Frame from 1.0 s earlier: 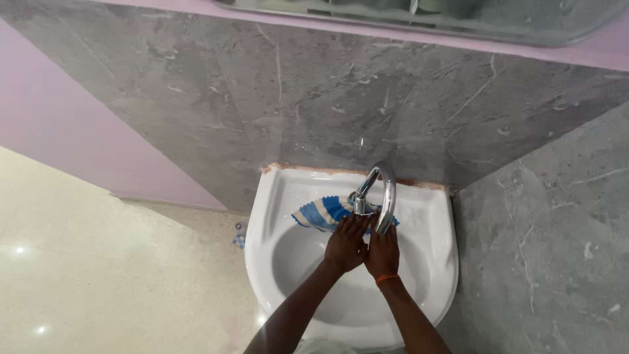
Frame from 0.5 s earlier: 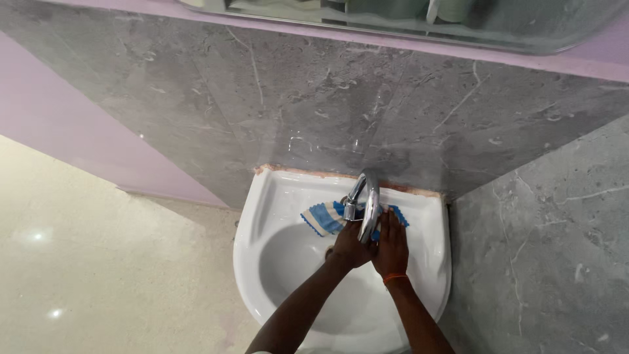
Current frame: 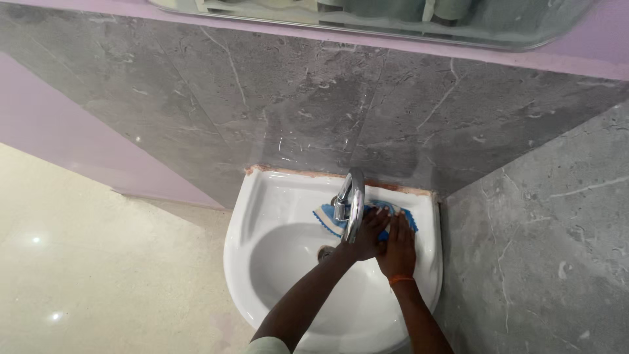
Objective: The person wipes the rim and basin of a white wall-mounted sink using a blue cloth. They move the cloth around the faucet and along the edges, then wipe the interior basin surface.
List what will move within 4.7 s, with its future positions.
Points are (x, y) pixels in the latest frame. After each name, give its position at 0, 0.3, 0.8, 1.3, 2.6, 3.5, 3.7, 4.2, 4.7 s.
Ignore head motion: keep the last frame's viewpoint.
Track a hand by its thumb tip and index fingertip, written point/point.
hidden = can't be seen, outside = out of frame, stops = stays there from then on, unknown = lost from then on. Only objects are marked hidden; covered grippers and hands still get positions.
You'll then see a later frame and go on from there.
blue and white striped cloth: (366, 219) (373, 220) (359, 219) (337, 215) (312, 222) (294, 201) (292, 200) (287, 202) (269, 202)
left hand: (386, 244)/(388, 214) (389, 248)/(394, 220) (375, 237)/(377, 212) (351, 242)/(352, 225) (319, 254)/(323, 230) (301, 223)/(299, 198) (300, 224)/(299, 200) (300, 221)/(293, 197) (285, 216)/(271, 199)
right hand: (381, 240)/(397, 214) (384, 243)/(403, 218) (375, 236)/(386, 207) (353, 235)/(364, 208) (324, 248)/(334, 226) (305, 219)/(307, 192) (306, 218)/(307, 195) (304, 214)/(299, 191) (284, 215)/(272, 192)

